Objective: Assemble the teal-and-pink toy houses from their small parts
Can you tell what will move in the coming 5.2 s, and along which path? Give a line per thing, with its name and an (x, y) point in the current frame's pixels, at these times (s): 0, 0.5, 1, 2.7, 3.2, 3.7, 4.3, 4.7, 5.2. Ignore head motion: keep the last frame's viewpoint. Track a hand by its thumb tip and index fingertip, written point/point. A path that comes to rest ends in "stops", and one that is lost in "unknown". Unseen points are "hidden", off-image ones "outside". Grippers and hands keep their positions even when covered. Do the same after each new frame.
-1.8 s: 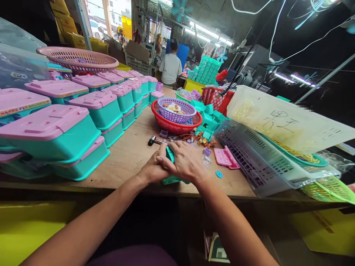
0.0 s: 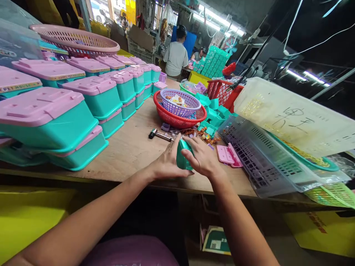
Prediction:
teal toy house body: (184, 157) (188, 152) (183, 162) (179, 156) (177, 155) (180, 150) (177, 159) stops
left hand: (191, 173)/(185, 138) (198, 171)/(178, 140) (196, 136)/(186, 147) (174, 144)/(179, 153) (167, 149)/(182, 146) (173, 170)/(183, 148) (183, 135)/(177, 148) (185, 135)/(178, 148) (187, 135)/(180, 147)
right hand: (180, 149)/(180, 139) (211, 137)/(198, 141) (201, 144)/(195, 156) (177, 159)/(178, 163) (170, 159)/(171, 165) unknown

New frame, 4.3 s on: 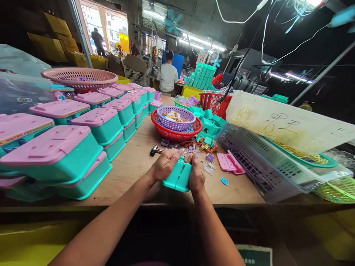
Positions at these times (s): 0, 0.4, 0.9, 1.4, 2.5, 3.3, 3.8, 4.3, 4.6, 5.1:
teal toy house body: (179, 175) (180, 174) (179, 177) (176, 165) (173, 167) (173, 170) (186, 173) (195, 174) (196, 174) (192, 172)
left hand: (182, 152)/(177, 164) (184, 151)/(179, 164) (185, 151)/(180, 163) (183, 188)/(169, 151) (179, 178)/(175, 156) (179, 177)/(178, 159) (189, 170)/(185, 156) (202, 152)/(193, 165) (203, 152)/(195, 166) (198, 148)/(193, 161)

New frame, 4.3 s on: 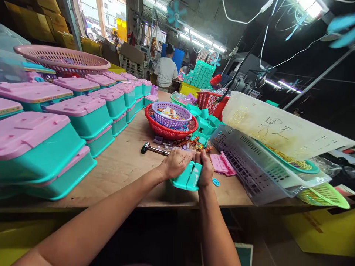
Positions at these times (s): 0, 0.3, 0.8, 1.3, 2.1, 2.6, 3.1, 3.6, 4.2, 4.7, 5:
teal toy house body: (187, 175) (189, 176) (184, 173) (176, 164) (174, 159) (179, 170) (178, 168) (165, 186) (177, 189) (172, 192) (171, 182)
left hand: (196, 153)/(186, 166) (198, 153)/(189, 167) (193, 148)/(187, 161) (184, 184)/(169, 142) (181, 174)/(175, 149) (184, 183)/(180, 157) (183, 177)/(175, 158) (169, 158)/(167, 169) (183, 160)/(174, 175) (181, 164)/(177, 177) (173, 163)/(173, 175)

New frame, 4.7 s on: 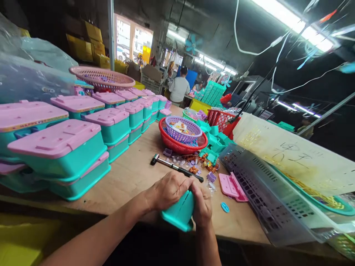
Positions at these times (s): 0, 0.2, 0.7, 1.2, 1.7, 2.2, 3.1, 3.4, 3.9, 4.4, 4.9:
teal toy house body: (180, 209) (179, 198) (183, 200) (184, 202) (186, 203) (181, 181) (179, 180) (181, 184) (177, 177) (171, 183) (166, 178)
left hand: (192, 180)/(186, 194) (183, 178)/(182, 191) (189, 175)/(184, 189) (192, 177)/(187, 191) (194, 178)/(189, 193) (191, 198)/(182, 165) (180, 183)/(178, 172) (184, 185)/(181, 173) (177, 188)/(170, 165) (165, 164)/(168, 167) unknown
right hand: (193, 184)/(188, 197) (190, 182)/(189, 194) (197, 178)/(193, 191) (200, 181)/(193, 193) (202, 181)/(196, 193) (197, 176)/(181, 180) (176, 171)/(172, 167) (174, 172)/(176, 169) (205, 167)/(190, 156) unknown

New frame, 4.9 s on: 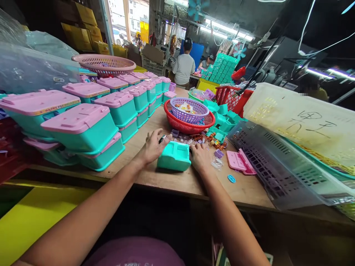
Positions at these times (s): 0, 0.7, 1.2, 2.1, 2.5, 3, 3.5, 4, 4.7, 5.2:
teal toy house body: (175, 156) (174, 154) (174, 153) (178, 148) (180, 148) (183, 149) (183, 150) (175, 157) (182, 169) (175, 167)
small metal hammer with black grip: (182, 144) (210, 165) (205, 153) (188, 151) (181, 143) (207, 141) (215, 164) (211, 172) (204, 151) (204, 151)
small orange pet figurine: hidden (198, 150) (198, 150) (198, 150) (198, 150) (198, 150) (198, 150) (198, 150) (201, 144) (193, 160)
right hand: (189, 151)/(191, 148) (223, 174)/(222, 177) (215, 162)/(213, 163) (210, 162)/(209, 161) (194, 148)/(197, 149) (223, 157)/(220, 157) (223, 173)/(223, 171) (223, 182)/(225, 178) (199, 149)/(200, 147) (197, 160)/(195, 159)

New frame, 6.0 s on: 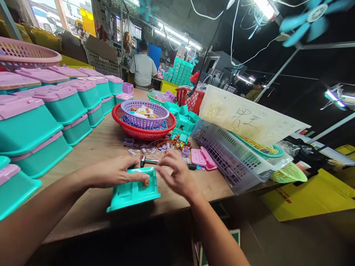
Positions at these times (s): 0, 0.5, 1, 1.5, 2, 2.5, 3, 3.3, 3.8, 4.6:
teal toy house body: (134, 189) (136, 187) (140, 189) (140, 193) (140, 195) (139, 195) (139, 192) (139, 192) (139, 197) (140, 204)
small orange pet figurine: (146, 183) (144, 182) (149, 186) (143, 189) (150, 193) (151, 193) (148, 186) (147, 187) (148, 194) (147, 200)
clear plastic window piece: (181, 165) (181, 165) (182, 157) (173, 177) (170, 183) (168, 180) (172, 173) (169, 177) (159, 188) (160, 195)
left hand: (148, 177)/(141, 179) (151, 178)/(139, 179) (155, 180)/(146, 174) (153, 185)/(147, 184) (160, 186)/(148, 187) (159, 185)/(149, 188) (154, 182)/(149, 183) (153, 183)/(149, 182) (156, 190)/(150, 188) (155, 195)/(145, 191)
right hand: (159, 165)/(160, 165) (184, 160)/(184, 157) (179, 158)/(184, 155) (177, 169)/(179, 167) (175, 183)/(173, 180) (169, 180)/(166, 176) (174, 170)/(173, 171) (171, 168)/(174, 171) (170, 178)/(170, 168) (170, 189)/(172, 177)

